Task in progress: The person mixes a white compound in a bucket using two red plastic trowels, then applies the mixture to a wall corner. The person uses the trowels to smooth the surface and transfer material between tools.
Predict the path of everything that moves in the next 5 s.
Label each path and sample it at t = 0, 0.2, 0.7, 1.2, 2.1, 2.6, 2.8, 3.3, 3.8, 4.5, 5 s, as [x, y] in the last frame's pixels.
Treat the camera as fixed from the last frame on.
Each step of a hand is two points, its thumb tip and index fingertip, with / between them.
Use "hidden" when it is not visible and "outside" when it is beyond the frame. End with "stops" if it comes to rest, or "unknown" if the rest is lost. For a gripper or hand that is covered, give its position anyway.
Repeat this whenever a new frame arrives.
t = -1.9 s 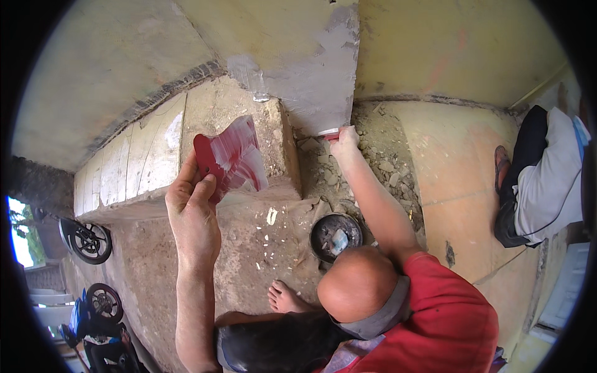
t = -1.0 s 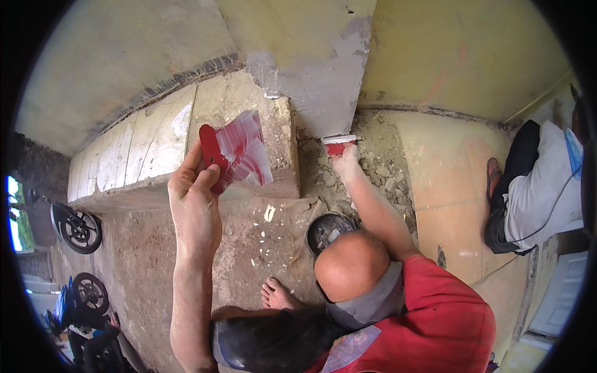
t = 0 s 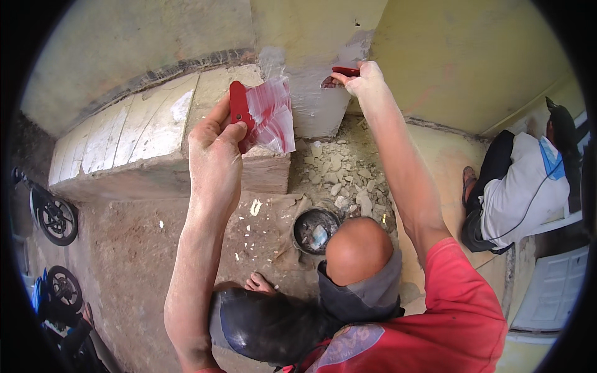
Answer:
red plastic trowel: [261, 117] [265, 116] [264, 113] [303, 140] [292, 134] [311, 147] [312, 152] [294, 119] [317, 121] [330, 142] [251, 114]
red plastic trowel: [340, 76] [345, 62] [411, 65] [366, 128] [334, 151] [367, 155] [347, 163] [353, 155] [348, 152] [361, 142] [314, 158]
left hand: [239, 123]/[238, 93] [244, 123]/[242, 91] [239, 120]/[237, 93] [277, 136]/[284, 121] [266, 134]/[268, 114] [290, 146]/[294, 125] [293, 148]/[298, 125] [280, 134]/[273, 116] [304, 141]/[298, 122] [304, 160]/[313, 147] [236, 134]/[229, 114]
right hand: [360, 64]/[353, 65] [368, 50]/[359, 55] [432, 75]/[424, 64] [373, 147]/[373, 122] [345, 174]/[338, 158] [379, 148]/[366, 138] [352, 154]/[340, 144] [367, 154]/[363, 146] [363, 152]/[359, 149] [378, 141]/[374, 140] [318, 158]/[321, 151]

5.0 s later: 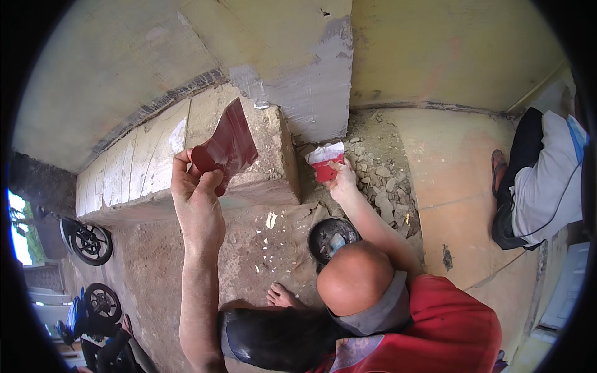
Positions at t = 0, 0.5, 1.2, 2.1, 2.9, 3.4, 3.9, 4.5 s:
red plastic trowel: [227, 147] [216, 158] [217, 153] [209, 150] [216, 155] [219, 156] [226, 155] [230, 152]
red plastic trowel: [326, 161] [307, 131] [310, 138] [347, 120] [348, 139] [345, 130] [347, 122] [356, 144]
left hand: [215, 172]/[205, 152] [206, 183]/[195, 161] [210, 183]/[200, 165] [203, 176]/[191, 155] [205, 181]/[194, 158] [208, 179]/[198, 158] [215, 177]/[207, 158] [219, 174]/[211, 155]
right hand: [330, 161]/[333, 153] [315, 123]/[314, 123] [319, 132]/[316, 129] [360, 124]/[356, 118] [354, 133]/[350, 132] [358, 115]/[351, 117] [360, 105]/[353, 107] [367, 135]/[360, 137]

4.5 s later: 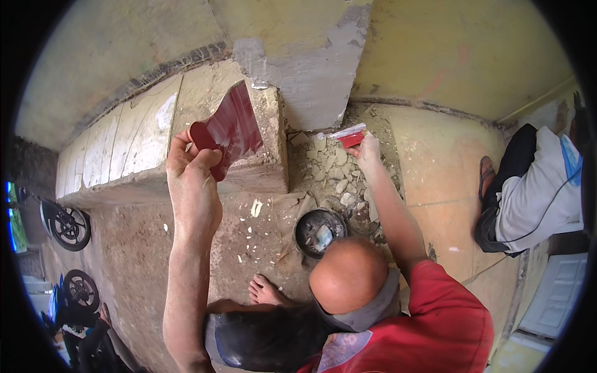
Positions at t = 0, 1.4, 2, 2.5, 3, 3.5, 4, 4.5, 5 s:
red plastic trowel: [228, 130] [229, 136] [222, 131] [225, 121] [281, 130] [310, 142] [301, 111] [343, 126] [338, 135]
red plastic trowel: [350, 136] [340, 143] [331, 87] outside [390, 77] [356, 149] [375, 159] [364, 148] [380, 137]
left hand: [213, 153]/[206, 131] [213, 156]/[207, 134] [209, 156]/[203, 132] [210, 145]/[202, 124] [249, 141]/[253, 119] [291, 143]/[294, 119] [280, 125]/[271, 104] [314, 159]/[317, 141] [308, 163]/[316, 148]
right hand: [362, 129]/[354, 130] [354, 134]/[351, 132] [350, 73]/[345, 76] outside [417, 92]/[411, 74] [354, 179]/[348, 162] [390, 163]/[384, 154] [380, 145]/[372, 142] [396, 134]/[392, 130]

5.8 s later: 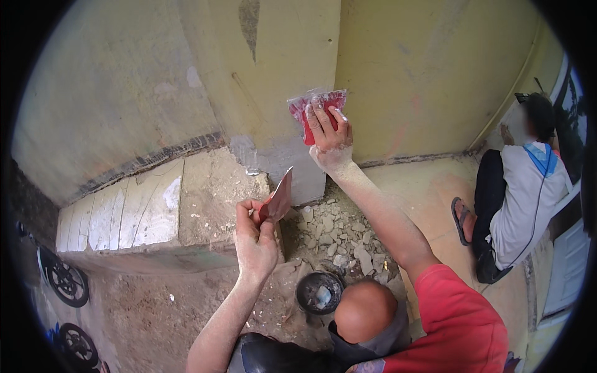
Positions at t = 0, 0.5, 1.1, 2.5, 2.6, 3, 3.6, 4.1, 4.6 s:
red plastic trowel: [278, 198] [272, 207] [284, 217] [281, 209] [282, 210] [291, 221] [293, 217] [292, 223] [290, 193]
red plastic trowel: [317, 114] [342, 129] [323, 218] [339, 222] [347, 206] [325, 216] [365, 220] [339, 230] [339, 219]
left hand: [265, 220]/[260, 206] [261, 221]/[253, 205] [266, 224]/[265, 205] [262, 215]/[260, 197] [263, 216]/[262, 198] [272, 222]/[270, 201] [271, 220]/[266, 194] [271, 223]/[267, 197] [276, 212]/[260, 196]
right hand: [321, 135]/[309, 109] [354, 135]/[350, 125] [329, 243]/[317, 229] [350, 225]/[345, 216] [352, 223]/[347, 210] [325, 232]/[319, 221] [367, 210]/[357, 202] [342, 217]/[340, 211] [353, 217]/[349, 214]

